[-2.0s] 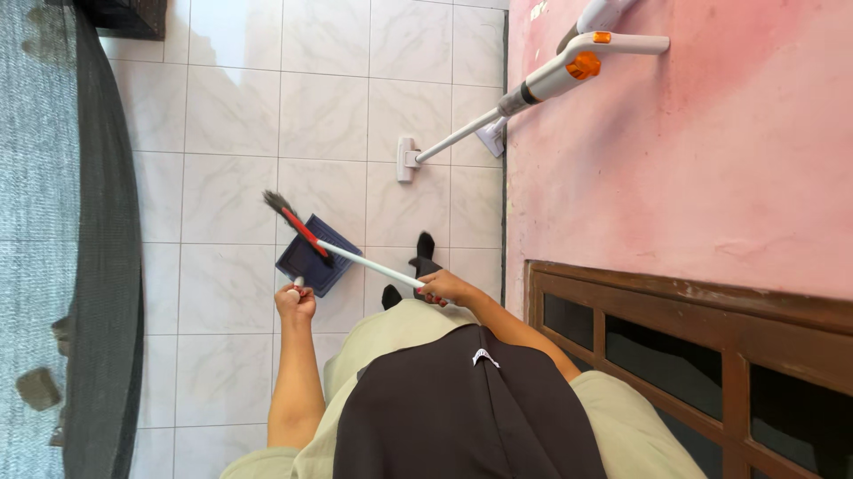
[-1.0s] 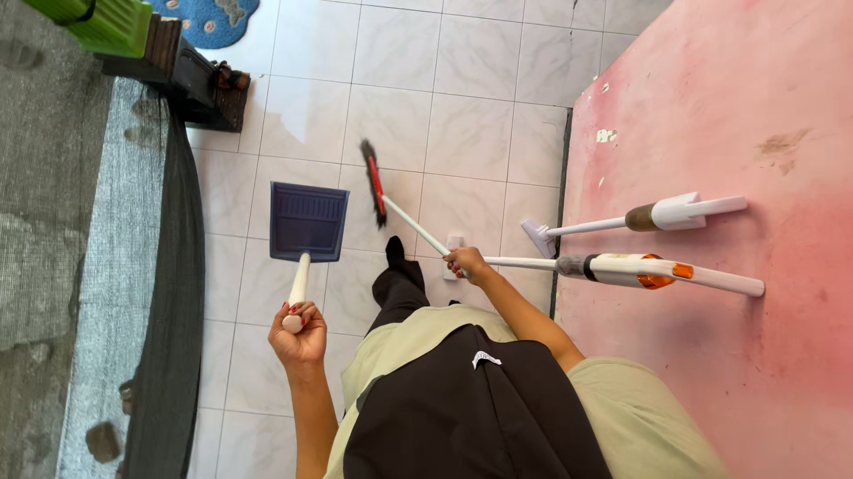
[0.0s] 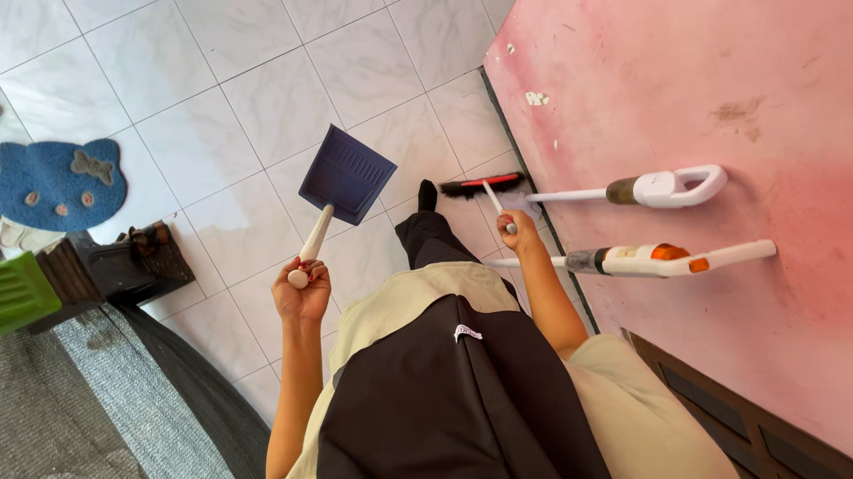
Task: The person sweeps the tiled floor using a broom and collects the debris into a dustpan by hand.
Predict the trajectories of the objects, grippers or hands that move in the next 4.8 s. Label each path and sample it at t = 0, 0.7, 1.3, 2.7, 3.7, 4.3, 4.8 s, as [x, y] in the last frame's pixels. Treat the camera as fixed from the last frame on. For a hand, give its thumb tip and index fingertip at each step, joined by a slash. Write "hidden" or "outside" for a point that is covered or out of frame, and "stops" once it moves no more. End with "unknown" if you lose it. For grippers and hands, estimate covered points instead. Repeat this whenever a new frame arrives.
red broom with black bristles and white handle: [486, 188] [453, 38] [318, 53] outside outside outside outside
blue dustpan with long white handle: [344, 184] [310, 65] [282, 34] outside outside outside outside
left hand: [297, 261]/[300, 261] [289, 105]/[291, 106] [271, 46]/[268, 49] outside outside outside outside
right hand: [498, 203]/[501, 207] [501, 100]/[502, 103] [409, 106]/[407, 105] outside outside outside outside

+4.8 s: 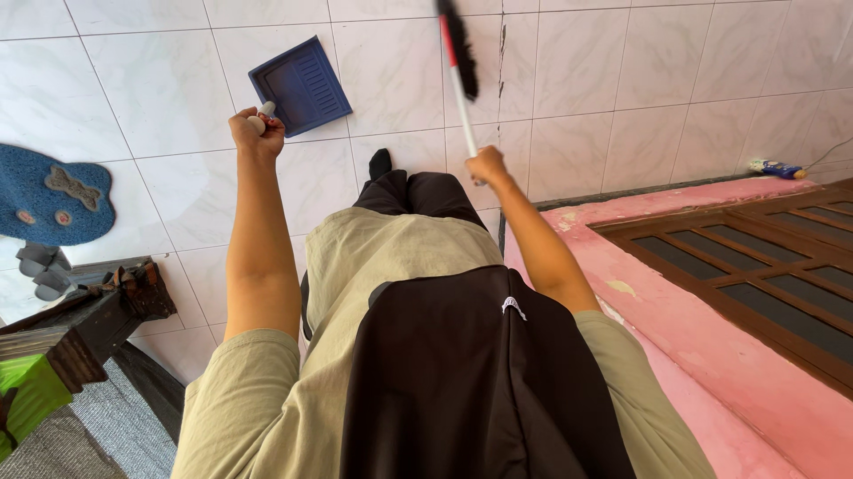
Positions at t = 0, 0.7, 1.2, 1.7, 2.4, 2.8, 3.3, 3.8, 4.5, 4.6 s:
red broom with black bristles and white handle: [456, 75] outside outside outside outside outside outside outside outside outside
blue dustpan with long white handle: [297, 92] [289, 14] outside outside outside outside outside outside outside outside
left hand: [253, 111]/[256, 111] [252, 60]/[254, 60] outside outside outside outside outside outside outside outside
right hand: [469, 160]/[470, 163] [535, 85]/[533, 85] [471, 49]/[470, 52] outside outside outside outside outside outside outside

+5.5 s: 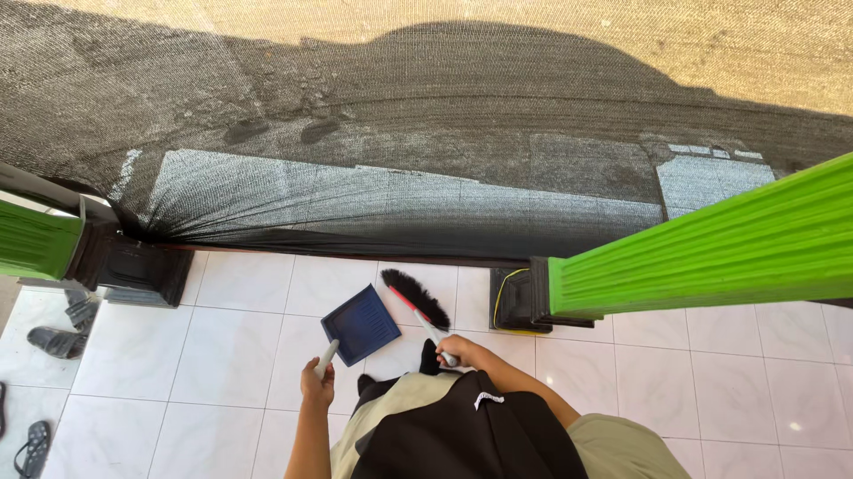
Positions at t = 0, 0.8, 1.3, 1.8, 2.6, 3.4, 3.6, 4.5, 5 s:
red broom with black bristles and white handle: [418, 313] [395, 293] [320, 353] [261, 344] [173, 357] [38, 417] outside outside outside
blue dustpan with long white handle: [357, 327] [305, 370] [262, 429] [215, 459] [160, 430] [64, 448] [62, 454] outside outside
left hand: [316, 353]/[319, 354] [264, 387]/[258, 395] [245, 440]/[250, 452] outside [154, 450]/[166, 460] [55, 468]/[67, 476] outside outside outside
right hand: [431, 350]/[433, 354] [431, 338]/[437, 347] [376, 363]/[389, 365] [355, 336]/[356, 338] [272, 291]/[274, 294] [116, 315]/[121, 314] [61, 307]/[69, 306] outside outside

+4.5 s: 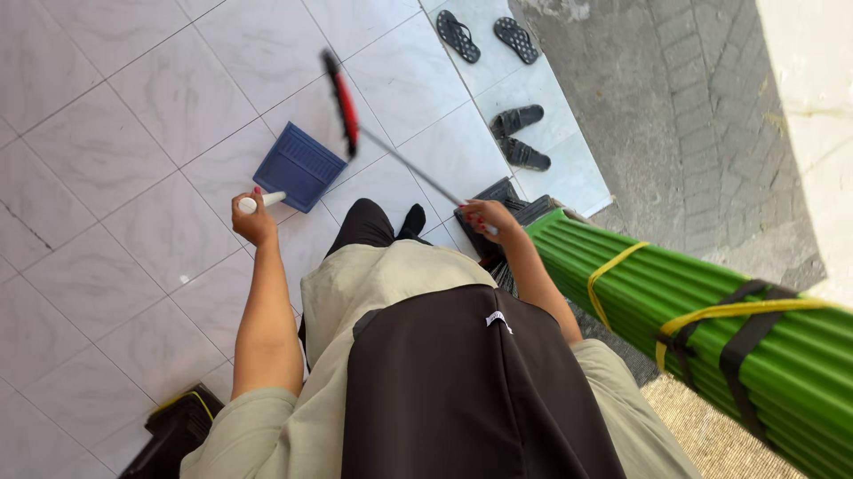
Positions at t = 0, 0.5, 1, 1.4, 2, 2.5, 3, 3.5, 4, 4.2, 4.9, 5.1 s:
red broom with black bristles and white handle: [363, 130] [424, 60] [212, 56] outside outside outside outside outside outside outside outside outside
blue dustpan with long white handle: [297, 170] [238, 123] [189, 84] [150, 31] outside outside outside outside outside outside outside outside
left hand: [256, 184]/[251, 193] [212, 140]/[209, 152] [175, 94]/[170, 106] [139, 63]/[135, 74] outside outside outside outside outside outside outside outside
right hand: [464, 207]/[461, 204] [425, 130]/[428, 134] [354, 96]/[355, 101] outside outside outside outside outside outside outside outside outside

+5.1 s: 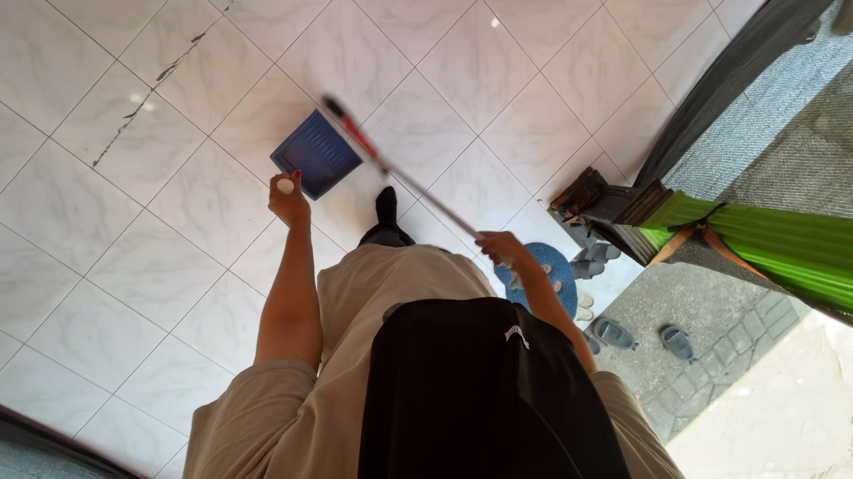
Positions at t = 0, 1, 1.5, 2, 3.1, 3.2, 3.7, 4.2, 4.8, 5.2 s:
red broom with black bristles and white handle: [385, 165] [388, 50] outside outside outside outside outside [585, 63] outside [718, 2]
blue dustpan with long white handle: [313, 157] [301, 82] outside outside outside outside outside outside outside outside
left hand: [297, 171]/[290, 177] [265, 88]/[260, 98] [273, 11]/[268, 21] outside outside outside outside outside outside outside
right hand: [477, 242]/[474, 237] [496, 108]/[492, 113] [450, 34]/[457, 40] outside outside outside [583, 52]/[572, 58] [565, 61]/[567, 61] [648, 13]/[638, 14] [673, 5]/outside

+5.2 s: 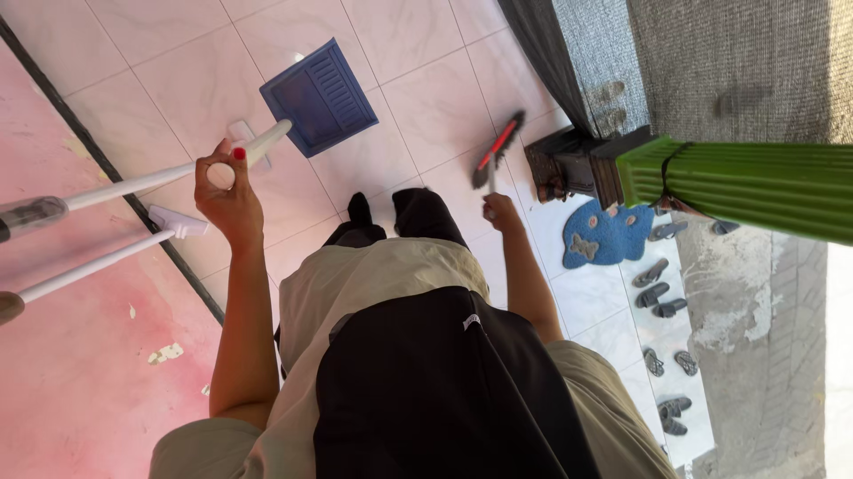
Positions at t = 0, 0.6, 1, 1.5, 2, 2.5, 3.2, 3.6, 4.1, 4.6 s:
red broom with black bristles and white handle: [493, 158] [486, 47] [558, 61] outside [368, 99] outside outside outside outside outside
blue dustpan with long white handle: [312, 104] [363, 8] outside outside outside outside outside outside outside outside
left hand: [239, 150]/[234, 160] [277, 63]/[274, 76] [279, 31]/[280, 53] outside outside outside/[154, 6] outside outside outside outside
right hand: [479, 207]/[477, 197] [545, 141]/[543, 147] [541, 81]/[549, 82] outside [422, 37]/[438, 38] outside outside outside outside outside

